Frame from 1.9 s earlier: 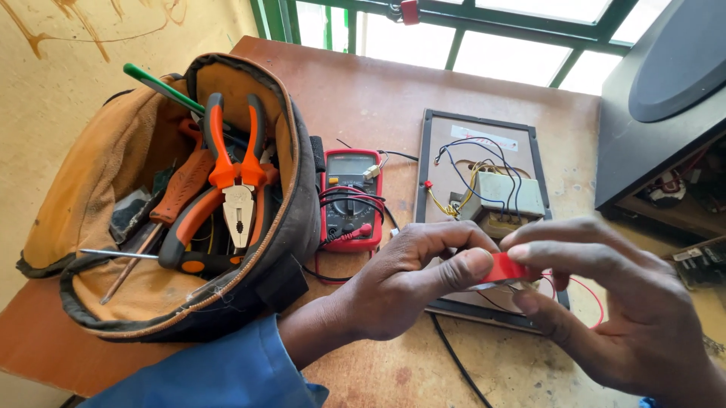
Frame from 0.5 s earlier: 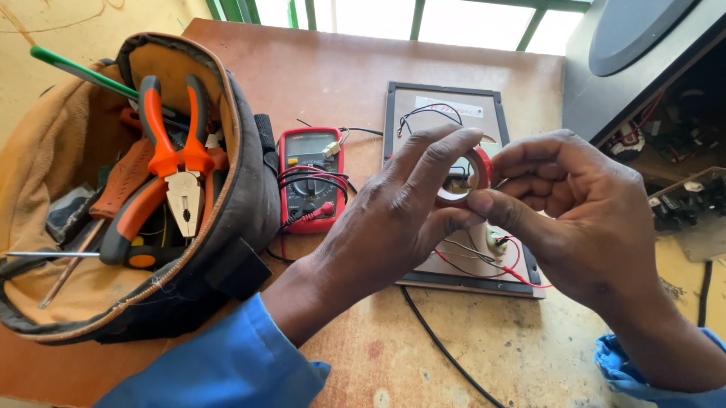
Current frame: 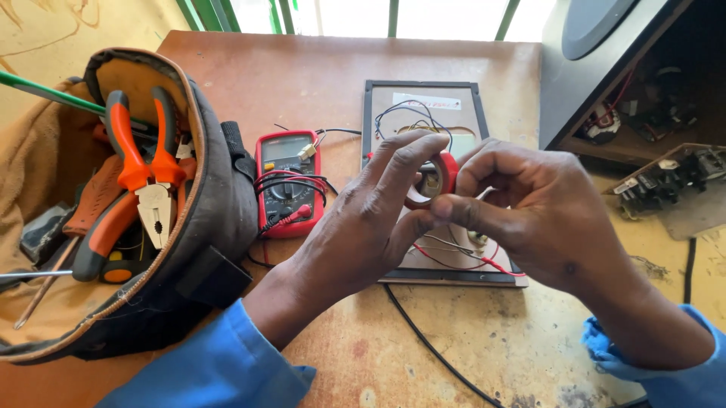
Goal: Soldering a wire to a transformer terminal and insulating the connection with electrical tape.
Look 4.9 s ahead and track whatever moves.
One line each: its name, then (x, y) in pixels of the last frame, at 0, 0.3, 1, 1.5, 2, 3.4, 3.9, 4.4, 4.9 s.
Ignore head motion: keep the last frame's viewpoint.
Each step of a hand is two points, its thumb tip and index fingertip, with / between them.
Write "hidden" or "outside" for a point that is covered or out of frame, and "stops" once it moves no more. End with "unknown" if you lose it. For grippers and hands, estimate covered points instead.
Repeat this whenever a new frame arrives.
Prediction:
red electrical tape roll: (431, 179) (436, 183) (435, 181) (436, 188) (432, 206) (394, 180) (393, 176) (381, 182) (377, 194)
red-handled scissors: hidden hidden hidden hidden hidden (557, 222) (541, 207) (450, 186) hidden
left hand: (439, 207)/(442, 140) (446, 217)/(448, 142) (444, 213)/(442, 150) (446, 219)/(450, 154) (464, 225)/(437, 183) (389, 175)/(411, 173) (391, 174)/(415, 168) (390, 187)/(409, 174) (387, 194)/(409, 189)
right hand: (434, 212)/(455, 208) (466, 189)/(466, 162) (494, 194)/(487, 204) (470, 191)/(465, 170) (498, 204)/(489, 215) (585, 252)/(583, 228) (581, 233)/(577, 225) (460, 200)/(520, 234) (441, 209)/(475, 233)

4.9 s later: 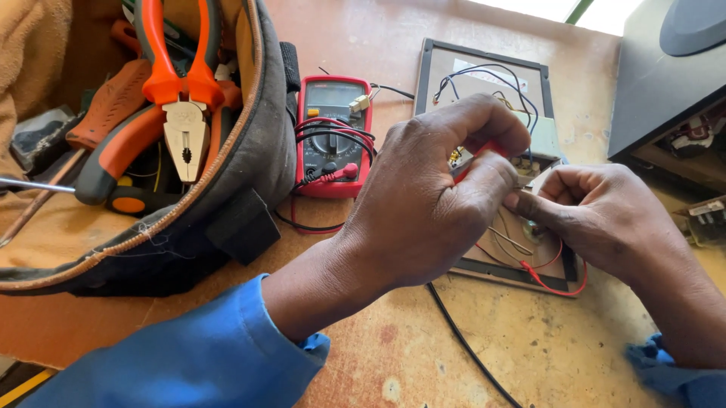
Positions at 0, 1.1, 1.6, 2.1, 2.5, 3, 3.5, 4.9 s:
red electrical tape roll: (479, 159) (479, 163) (479, 159) (498, 162) (512, 173) (505, 190) (501, 200) (476, 343)
red-handled scissors: hidden hidden hidden (599, 211) (612, 207) (690, 184) (622, 236) (587, 145)
left hand: (495, 161)/(521, 160) (495, 170)/(518, 164) (492, 163)/(515, 154) (500, 178)/(558, 137) (537, 186)/(594, 121) (540, 199)/(601, 135) (550, 205)/(604, 140) (515, 372)/(517, 334)
right hand: (503, 195)/(537, 228) (506, 190)/(531, 224) (509, 193)/(532, 221) (594, 238)/(604, 223) (612, 232)/(608, 237) (702, 223)/(672, 186) (640, 274)/(595, 234) (616, 204)/(612, 221)

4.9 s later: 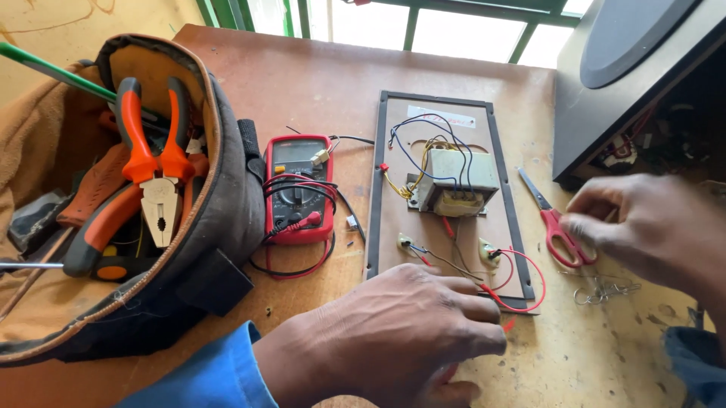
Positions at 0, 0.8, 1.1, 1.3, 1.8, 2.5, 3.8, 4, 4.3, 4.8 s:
red electrical tape roll: (445, 372) (424, 349) stops
strip of red tape: (507, 326) (452, 242) (448, 235) (457, 233) (464, 225) (473, 217) (447, 218) (446, 217) (447, 215) (448, 211)
thin dark wire: (449, 263) (449, 263) (449, 263) (449, 263) (429, 266) (430, 245) (446, 259) stops
left hand: (474, 396)/(472, 359) (446, 260)/(483, 216) (453, 256)/(469, 216) (446, 254)/(462, 224) (404, 261)/(428, 256) (416, 252)/(433, 239) (414, 242)/(423, 240) (419, 240)/(424, 238) (419, 237)/(423, 239) (420, 247)/(425, 240)
right hand: (563, 224)/(564, 239) (484, 235)/(488, 233) (477, 225)/(474, 227) (476, 217)/(479, 225) (444, 282)/(475, 228) (454, 252)/(488, 214) (437, 247)/(453, 225) (435, 245)/(454, 228) (433, 243)/(452, 221) (437, 239)/(450, 197)

